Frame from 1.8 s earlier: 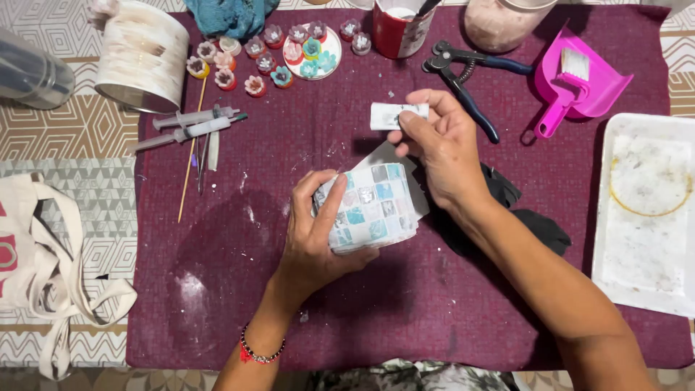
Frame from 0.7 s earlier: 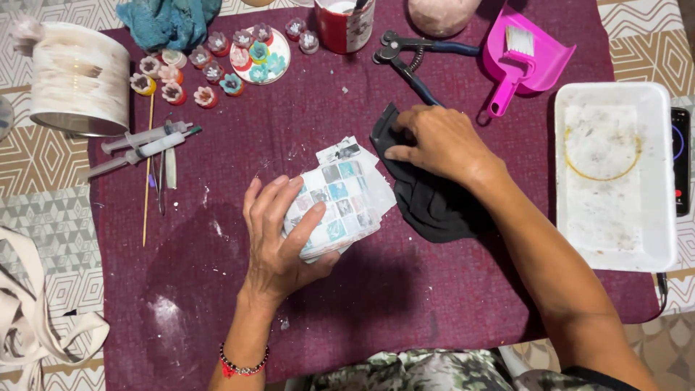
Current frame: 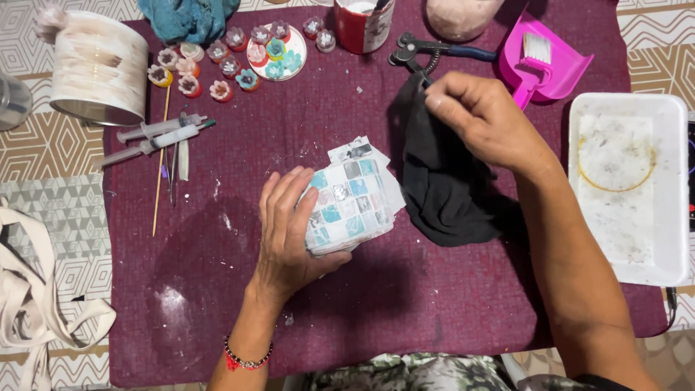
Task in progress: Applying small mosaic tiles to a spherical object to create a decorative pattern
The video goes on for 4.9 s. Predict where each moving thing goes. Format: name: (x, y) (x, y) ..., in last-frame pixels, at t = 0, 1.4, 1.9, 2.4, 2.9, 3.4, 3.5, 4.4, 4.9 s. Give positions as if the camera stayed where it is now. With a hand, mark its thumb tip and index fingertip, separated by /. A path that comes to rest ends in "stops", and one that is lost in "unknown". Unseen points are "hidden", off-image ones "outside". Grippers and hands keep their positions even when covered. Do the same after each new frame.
mosaic-tiled container: (346, 207) (343, 210) (343, 209) (341, 207) (339, 208) (345, 206) (348, 203) (333, 216) (334, 208)
small plastic card: (350, 150) (350, 150) (350, 150) (350, 150) (350, 150) (350, 150) (350, 150) (350, 150) (355, 136)
black cloth: (451, 179) (432, 198) (444, 195) (442, 191) (443, 195) (454, 195) (459, 196) (428, 195) (428, 195)
left hand: (359, 254)/(317, 190) (381, 223)/(288, 164) (382, 225)/(289, 163) (381, 226)/(285, 165) (381, 224)/(287, 163) (384, 228)/(291, 163) (383, 231)/(290, 161) (360, 259)/(265, 179) (364, 257)/(275, 174)
right hand: (430, 99)/(424, 110) (358, 185)/(361, 189) (362, 190)/(364, 189) (361, 191)/(364, 195) (371, 198)/(368, 196) (375, 199)/(377, 199) (395, 213)/(383, 215) (412, 126)/(438, 115) (364, 147)/(367, 139)

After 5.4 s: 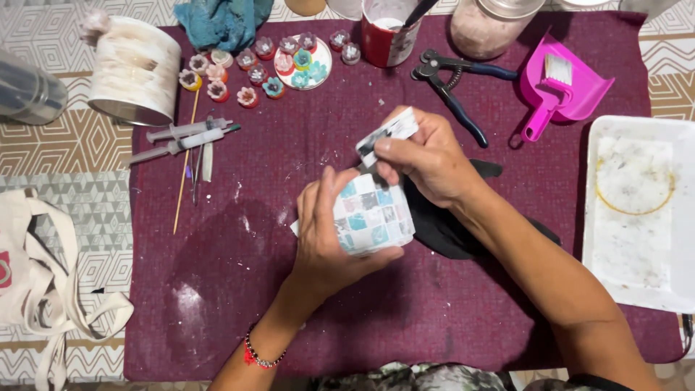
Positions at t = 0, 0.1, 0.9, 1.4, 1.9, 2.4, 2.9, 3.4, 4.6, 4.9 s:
small plastic card: (387, 136) (383, 143) (374, 150) (371, 159) (373, 153) (373, 149) (375, 166) stops
left hand: (403, 254)/(330, 174) (400, 253)/(325, 175) (393, 253)/(316, 177) (395, 253)/(315, 178) (392, 254)/(316, 177) (392, 251)/(314, 177) (390, 253)/(312, 178) stops
right hand: (375, 147)/(383, 145) (372, 154)/(379, 153) (359, 161)/(363, 155) (356, 171)/(359, 164) (358, 165)/(361, 157) (364, 150)/(364, 141) (358, 168)/(374, 161) (360, 164)/(375, 159) (360, 171)/(375, 166) (361, 164)/(378, 160)

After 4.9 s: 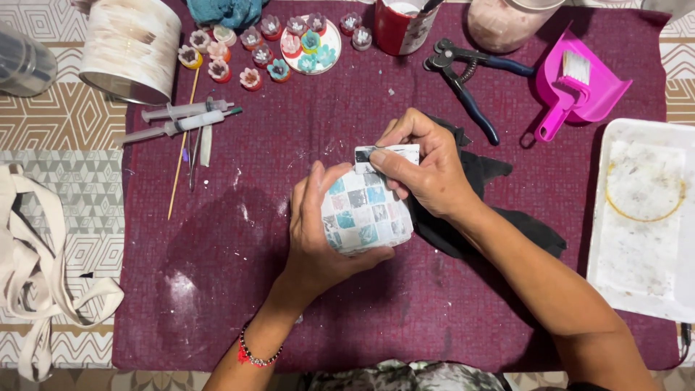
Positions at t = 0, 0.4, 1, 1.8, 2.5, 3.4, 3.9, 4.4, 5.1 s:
small plastic card: (388, 157) (388, 167) (385, 169) (382, 175) (380, 174) (378, 170) (378, 172) (380, 167) (385, 162)
right hand: (373, 155)/(391, 152) (370, 164)/(391, 163) (367, 168)/(383, 164) (363, 175)/(383, 173) (364, 177)/(376, 169) (363, 173)/(374, 165) (363, 173)/(373, 167) (364, 167)/(380, 163) (369, 161)/(388, 156)

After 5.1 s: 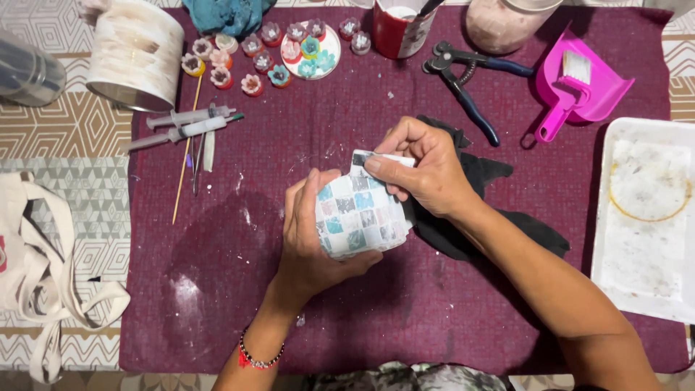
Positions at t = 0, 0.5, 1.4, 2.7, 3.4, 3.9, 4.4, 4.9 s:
small plastic card: (382, 165) (379, 174) (381, 167) (387, 188) (390, 189) (388, 182) (393, 191) (376, 216)
left hand: (384, 254)/(315, 173) (383, 253)/(319, 175) (385, 253)/(321, 176) (380, 253)/(335, 179) stops
right hand: (367, 165)/(386, 160) (362, 178)/(378, 171) (363, 166)/(386, 162) (372, 192)/(392, 185) (374, 192)/(388, 182) (373, 185)/(387, 176) (378, 189)/(391, 179) (390, 233)/(375, 225)

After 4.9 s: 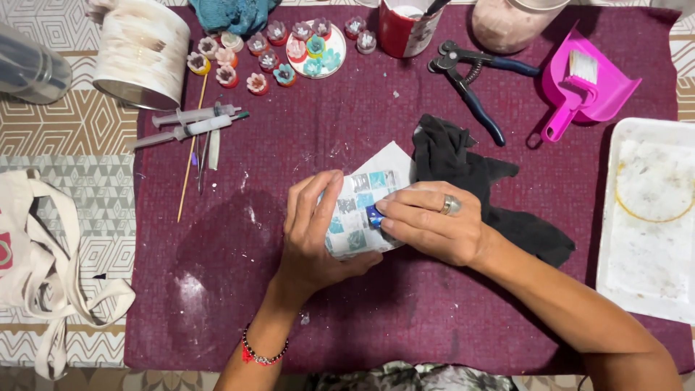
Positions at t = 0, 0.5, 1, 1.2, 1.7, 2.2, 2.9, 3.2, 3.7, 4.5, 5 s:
small plastic card: (382, 215) (382, 204) (380, 205) (378, 206) (374, 216) (375, 215) (396, 192) (412, 178) (406, 176) (385, 180) (385, 184)
left hand: (390, 252)/(340, 177) (389, 251)/(341, 177) (390, 252)/(340, 175) (393, 250)/(341, 176) (389, 250)/(340, 177) (391, 251)/(340, 177) (392, 254)/(359, 187) (387, 259)/(385, 218) (393, 255)/(379, 224) (389, 250)/(324, 180) (390, 255)/(323, 185)
right hand: (396, 231)/(381, 224) (399, 226)/(383, 218) (399, 222)/(384, 221) (395, 221)/(380, 221) (391, 231)/(377, 230) (394, 232)/(378, 229) (403, 198)/(400, 192) (417, 179)/(421, 170) (401, 171)/(402, 163) (373, 176)/(376, 170) (374, 179)/(378, 176)

